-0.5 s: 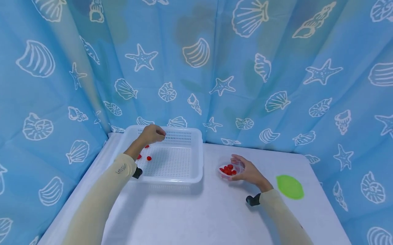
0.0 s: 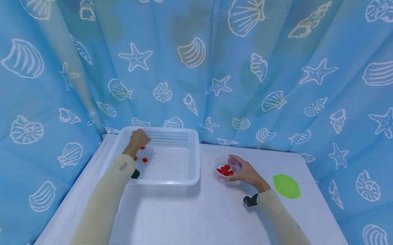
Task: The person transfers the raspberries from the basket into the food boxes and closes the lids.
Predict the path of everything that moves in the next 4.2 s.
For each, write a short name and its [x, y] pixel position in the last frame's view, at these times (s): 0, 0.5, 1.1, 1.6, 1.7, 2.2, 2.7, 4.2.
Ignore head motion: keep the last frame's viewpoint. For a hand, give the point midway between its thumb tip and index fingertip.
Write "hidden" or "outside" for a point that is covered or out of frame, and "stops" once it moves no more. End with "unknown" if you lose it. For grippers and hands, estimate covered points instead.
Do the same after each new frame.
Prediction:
red raspberry: [142, 148] hidden hidden [152, 147] [154, 144] [167, 135] [182, 135] [222, 166]
left hand: [154, 138] [150, 144] [157, 147] [159, 146] [160, 144] [173, 135] [188, 135] [227, 165]

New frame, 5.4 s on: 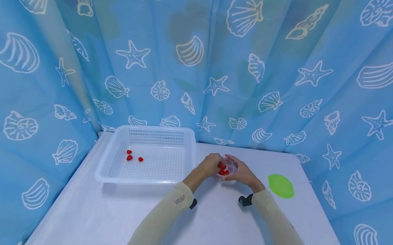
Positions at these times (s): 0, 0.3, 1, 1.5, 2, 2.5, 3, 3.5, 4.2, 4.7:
left hand: [224, 165] [224, 165] [221, 156] [178, 144] [152, 142] [141, 150] [138, 152] [139, 149] [139, 152] [144, 151]

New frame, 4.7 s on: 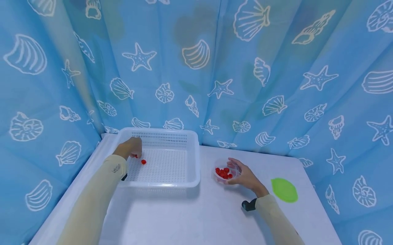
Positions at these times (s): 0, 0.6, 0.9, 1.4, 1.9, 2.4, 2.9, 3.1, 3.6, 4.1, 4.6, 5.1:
red raspberry: [134, 156] [157, 136] [165, 134] [184, 139] [202, 155] [217, 163] [225, 165] [227, 165] [225, 169] [223, 169] [224, 170] hidden
left hand: [147, 153] [164, 136] [174, 134] [190, 139] [207, 153] [222, 162] [229, 164] [230, 164] [229, 168] [229, 168] [230, 169] [229, 158]

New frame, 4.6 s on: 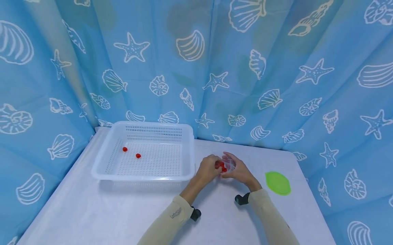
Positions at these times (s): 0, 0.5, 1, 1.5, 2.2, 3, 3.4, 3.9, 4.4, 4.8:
red raspberry: [125, 149] [125, 149] [125, 149] [125, 149] [125, 149] hidden hidden [139, 149] [139, 150] [146, 143]
left hand: [224, 163] [223, 153] [183, 133] [163, 120] [145, 133] [139, 141] [141, 143] [147, 144] [147, 146] [151, 142]

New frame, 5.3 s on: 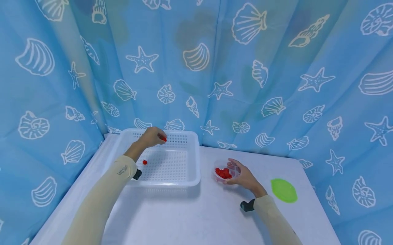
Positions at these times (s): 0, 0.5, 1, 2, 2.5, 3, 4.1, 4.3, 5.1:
red raspberry: [164, 139] [187, 142] [203, 154] [219, 171] [223, 170] [223, 170] hidden hidden hidden
left hand: [171, 140] [192, 143] [208, 155] [225, 172] [227, 170] [227, 171] [222, 149] [210, 137] [154, 147]

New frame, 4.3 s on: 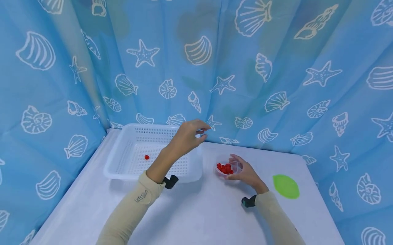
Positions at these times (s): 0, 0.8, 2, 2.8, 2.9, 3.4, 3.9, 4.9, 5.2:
red raspberry: [147, 157] [147, 157] [147, 156] [160, 141] [163, 140] [179, 142] [201, 151] [225, 161] [226, 164]
left hand: [212, 132] [155, 143] [153, 155] [168, 142] [170, 142] [185, 144] [206, 150] [229, 161] [230, 162]

